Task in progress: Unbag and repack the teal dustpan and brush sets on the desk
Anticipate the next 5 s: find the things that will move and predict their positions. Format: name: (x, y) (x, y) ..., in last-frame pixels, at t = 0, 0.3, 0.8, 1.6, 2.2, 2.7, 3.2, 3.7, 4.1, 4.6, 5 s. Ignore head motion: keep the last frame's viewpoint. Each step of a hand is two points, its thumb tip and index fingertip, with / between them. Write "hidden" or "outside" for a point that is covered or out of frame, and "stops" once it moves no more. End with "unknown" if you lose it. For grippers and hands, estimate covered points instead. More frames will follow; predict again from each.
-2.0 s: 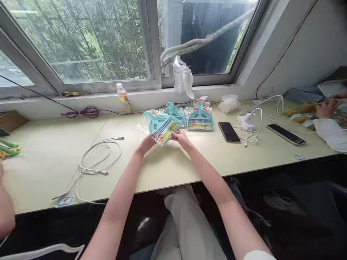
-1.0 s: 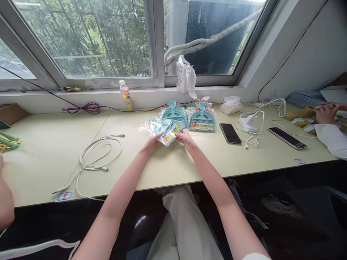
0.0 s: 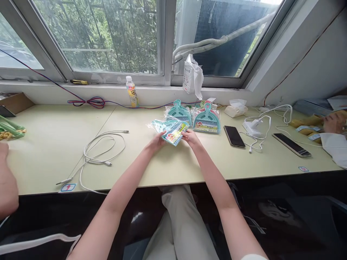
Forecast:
teal dustpan: (171, 130) (174, 128) (175, 127) (172, 122) (171, 124) (171, 126) (169, 126) (172, 124) (172, 122) stops
teal hand brush: (171, 129) (174, 127) (174, 126) (172, 122) (171, 123) (171, 125) (169, 125) (172, 124) (172, 121) stops
colorful paper label card: (177, 134) (179, 132) (179, 131) (175, 128) (174, 129) (174, 131) (171, 130) (175, 129) stops
clear plastic bag: (164, 126) (167, 124) (170, 124) (170, 122) (169, 123) (169, 125) (168, 125) (171, 124) (172, 122) stops
left hand: (167, 132)/(169, 130) (168, 131)/(170, 128) (166, 129)/(172, 129) (169, 133)/(171, 129) (165, 131)/(168, 128) (165, 132)/(167, 128) (161, 131)/(162, 127) (165, 133)/(166, 127) stops

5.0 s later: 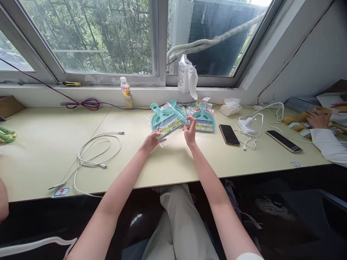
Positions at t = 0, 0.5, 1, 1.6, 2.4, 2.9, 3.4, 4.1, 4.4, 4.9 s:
teal dustpan: (167, 121) (165, 127) (164, 128) (160, 124) (165, 126) (169, 124) (166, 123) (175, 120) (173, 119) (174, 115)
teal hand brush: (167, 121) (165, 127) (164, 128) (160, 123) (164, 125) (169, 123) (166, 122) (175, 120) (173, 119) (174, 114)
colorful paper label card: (170, 127) (168, 131) (166, 132) (161, 130) (167, 133) (170, 131) (167, 131) (175, 128) (172, 127) (174, 121)
clear plastic bag: (167, 121) (165, 127) (164, 128) (162, 126) (165, 126) (169, 124) (166, 123) (175, 120) (173, 119) (174, 115)
left hand: (160, 134)/(162, 129) (157, 132)/(160, 128) (157, 130)/(163, 129) (153, 132)/(154, 129) (161, 139)/(162, 133) (162, 135)/(158, 121) (158, 129)/(152, 123) (167, 139)/(169, 135) (173, 138)/(175, 131) (173, 129)/(176, 123)
right hand: (185, 125)/(185, 116) (177, 128)/(178, 120) (177, 128)/(179, 127) (181, 127)/(177, 123) (177, 126)/(178, 127) (180, 127)/(181, 126) (177, 128)/(179, 126) (186, 128)/(187, 125) (182, 128)/(185, 122) (179, 133)/(175, 127)

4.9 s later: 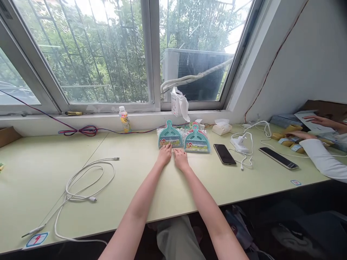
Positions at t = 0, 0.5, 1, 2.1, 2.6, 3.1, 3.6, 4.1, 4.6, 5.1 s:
teal dustpan: (170, 138) (170, 140) (170, 140) (167, 144) (164, 144) (158, 147) (158, 146) (160, 150) (165, 152) (159, 154)
teal hand brush: (170, 137) (170, 139) (170, 139) (167, 144) (164, 144) (158, 146) (158, 146) (160, 150) (164, 152) (159, 154)
colorful paper label card: (170, 144) (170, 146) (170, 146) (166, 152) (166, 152) (161, 154) (162, 155) (166, 156) (171, 156) (169, 156)
clear plastic bag: (170, 138) (170, 140) (170, 140) (167, 144) (164, 144) (159, 149) (158, 150) (157, 152) (129, 143) (132, 150)
left hand: (170, 151)/(173, 145) (168, 158)/(170, 155) (136, 152)/(140, 150) (149, 153)/(150, 151) (151, 148)/(153, 152) (149, 147)/(149, 148) (149, 150)/(151, 146) (149, 147)/(154, 147) (126, 145)/(131, 146) (154, 150)/(154, 151)
right hand: (177, 155)/(172, 149) (177, 156)/(173, 149) (183, 151)/(180, 147) (177, 154)/(179, 148) (179, 148)/(179, 142) (166, 155)/(165, 156) (169, 150)/(168, 154) (169, 151)/(174, 150) (174, 150)/(178, 149) (171, 153)/(172, 151)

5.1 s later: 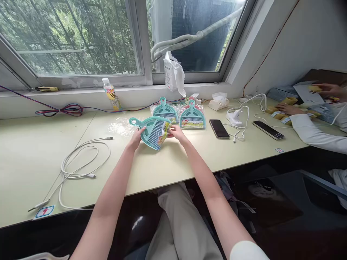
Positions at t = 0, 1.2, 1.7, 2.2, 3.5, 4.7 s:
teal dustpan: (153, 132) (157, 130) (155, 137) (154, 143) (174, 150) (151, 127)
teal hand brush: (153, 132) (161, 131) (175, 132) (184, 141) (175, 151) (152, 127)
colorful paper label card: (164, 133) hidden hidden hidden hidden (173, 132)
left hand: (148, 128)/(148, 129) (160, 132)/(158, 132) unknown
right hand: (165, 130)/(166, 129) (160, 134)/(160, 126) (173, 121)/(172, 125) (177, 134)/(179, 134) (166, 144)/(168, 142) (178, 130)/(173, 125)

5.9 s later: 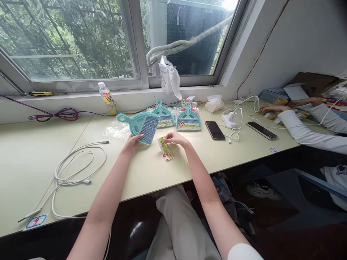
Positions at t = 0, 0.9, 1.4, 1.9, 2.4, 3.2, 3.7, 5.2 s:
teal dustpan: (143, 127) (152, 129) (151, 130) (151, 129) (155, 131) (155, 131) (154, 136) (155, 131)
teal hand brush: (145, 127) (152, 129) (151, 128) (151, 127) (155, 129) (155, 129) (153, 135) (154, 129)
colorful paper label card: (165, 148) (160, 136) (159, 133) (158, 131) (161, 133) (161, 133) (160, 137) (161, 134)
clear plastic bag: (118, 131) (118, 131) (118, 131) (118, 131) (118, 131) (122, 135) (121, 132) (136, 117)
left hand: (144, 135)/(140, 126) (153, 140)/(151, 132) (152, 138)/(151, 131) (153, 138)/(152, 131) (136, 128)/(133, 125) (138, 137)/(140, 133) (133, 139)/(137, 138) (144, 134)/(148, 135)
right hand: (164, 142)/(165, 142) (163, 131)/(165, 132) (164, 128)/(167, 129) (160, 130)/(163, 130) (162, 131)/(165, 130) (163, 132)/(165, 131) (162, 135)/(165, 134) (160, 132)/(165, 132)

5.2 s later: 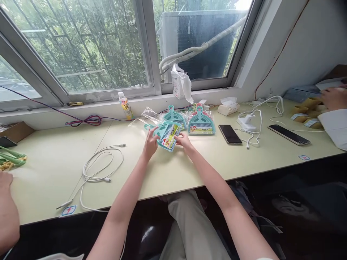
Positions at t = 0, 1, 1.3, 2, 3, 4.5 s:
teal dustpan: (168, 134) (167, 129) (167, 130) (168, 128) (171, 127) (165, 133)
teal hand brush: (166, 133) (167, 128) (167, 129) (168, 127) (170, 126) (165, 132)
clear plastic bag: (150, 122) (156, 122) (157, 124) (159, 123) (166, 125) (163, 132)
left hand: (157, 138)/(160, 138) (165, 137)/(169, 135) (158, 132)/(163, 132) (162, 133)/(165, 134) (162, 135)/(149, 128) (166, 143)/(170, 138)

